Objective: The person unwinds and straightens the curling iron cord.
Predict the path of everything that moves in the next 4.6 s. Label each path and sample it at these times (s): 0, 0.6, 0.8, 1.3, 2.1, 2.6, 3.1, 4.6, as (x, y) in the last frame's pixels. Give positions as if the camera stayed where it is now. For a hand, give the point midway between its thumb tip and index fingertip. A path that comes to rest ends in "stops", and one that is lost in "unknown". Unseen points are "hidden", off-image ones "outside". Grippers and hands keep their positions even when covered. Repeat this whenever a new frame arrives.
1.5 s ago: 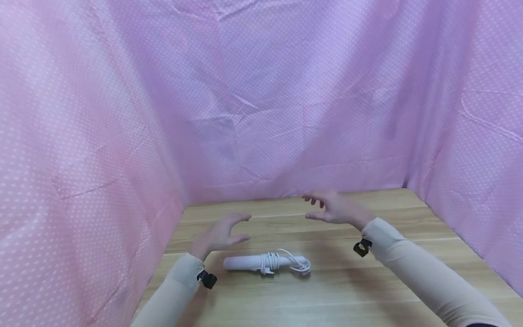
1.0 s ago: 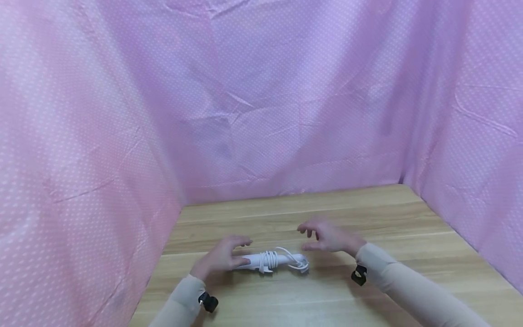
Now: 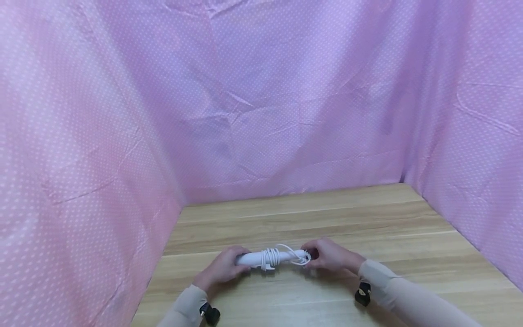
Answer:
white curling iron with cord: (266, 258) (271, 226) (273, 218) (278, 204) (282, 204) (283, 202) (283, 204) (281, 210)
left hand: (249, 265) (254, 236) (256, 228) (260, 213) (266, 214) (268, 213) (268, 215) (268, 223)
right hand: (302, 266) (310, 224) (315, 217) (322, 201) (326, 195) (327, 190) (325, 188) (320, 196)

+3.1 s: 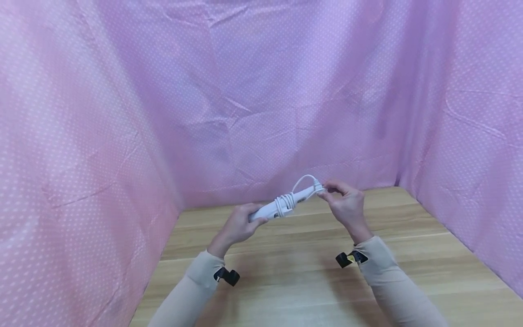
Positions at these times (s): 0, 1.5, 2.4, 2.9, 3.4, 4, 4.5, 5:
right hand: (320, 190) (315, 198) (320, 201) (317, 198) (313, 199) (312, 201) (311, 198) (316, 195)

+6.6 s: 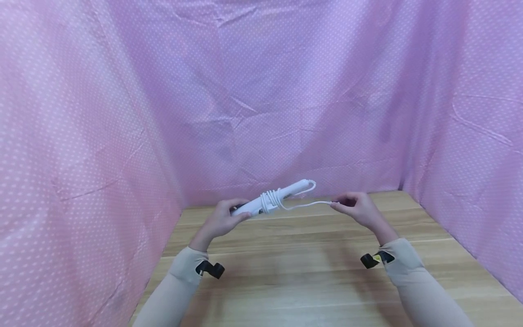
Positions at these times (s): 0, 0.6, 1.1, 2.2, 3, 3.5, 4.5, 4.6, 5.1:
white curling iron with cord: (264, 202) (258, 198) (265, 210) (259, 199) (261, 202) (260, 186) (268, 177) stops
left hand: (249, 211) (244, 208) (251, 220) (245, 210) (247, 210) (246, 197) (252, 187) stops
right hand: (331, 205) (344, 195) (358, 166) (352, 217) (343, 191) (314, 190) (277, 197) stops

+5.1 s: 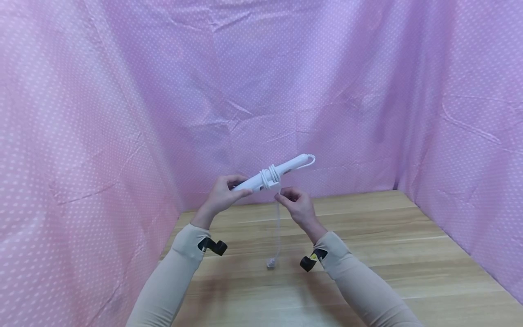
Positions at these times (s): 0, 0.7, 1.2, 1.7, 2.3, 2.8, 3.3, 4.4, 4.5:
white curling iron with cord: (265, 177) (254, 192) (246, 183) (241, 191) (241, 203) (231, 178) (235, 174) (252, 170) (252, 170)
left hand: (249, 188) (241, 200) (230, 194) (226, 200) (223, 210) (212, 191) (217, 185) (234, 182) (235, 181)
right hand: (276, 198) (326, 178) (335, 201) (357, 183) (375, 170) (364, 194) (354, 212) (306, 190) (301, 189)

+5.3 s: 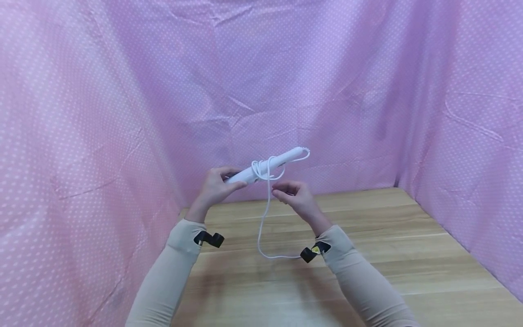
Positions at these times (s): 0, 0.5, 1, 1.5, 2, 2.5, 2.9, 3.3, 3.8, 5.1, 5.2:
white curling iron with cord: (261, 168) (262, 167) (258, 173) (251, 188) (240, 192) (231, 191) (220, 177) (224, 199) (212, 188) (229, 179) (229, 179)
left hand: (242, 179) (245, 178) (241, 183) (234, 196) (222, 200) (213, 199) (202, 189) (205, 206) (194, 198) (213, 190) (213, 190)
right hand: (271, 192) (266, 195) (282, 193) (329, 172) (353, 176) (371, 176) (378, 183) (396, 174) (398, 185) (356, 190) (348, 188)

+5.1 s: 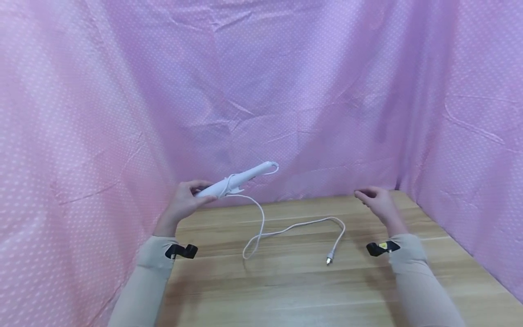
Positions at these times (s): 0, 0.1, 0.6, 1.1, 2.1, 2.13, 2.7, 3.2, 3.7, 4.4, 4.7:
white curling iron with cord: (229, 182) (228, 182) (231, 179) (234, 175) (248, 167) (249, 167) (261, 165) (264, 165) (260, 164) (245, 167) (246, 178)
left hand: (212, 193) (213, 193) (215, 190) (217, 185) (231, 174) (232, 174) (243, 173) (246, 172) (243, 171) (229, 173) (228, 184)
right hand: (357, 192) (349, 191) (316, 190) (286, 200) (271, 210) (270, 211) (260, 214) (247, 216) (251, 216) (287, 202) (320, 178)

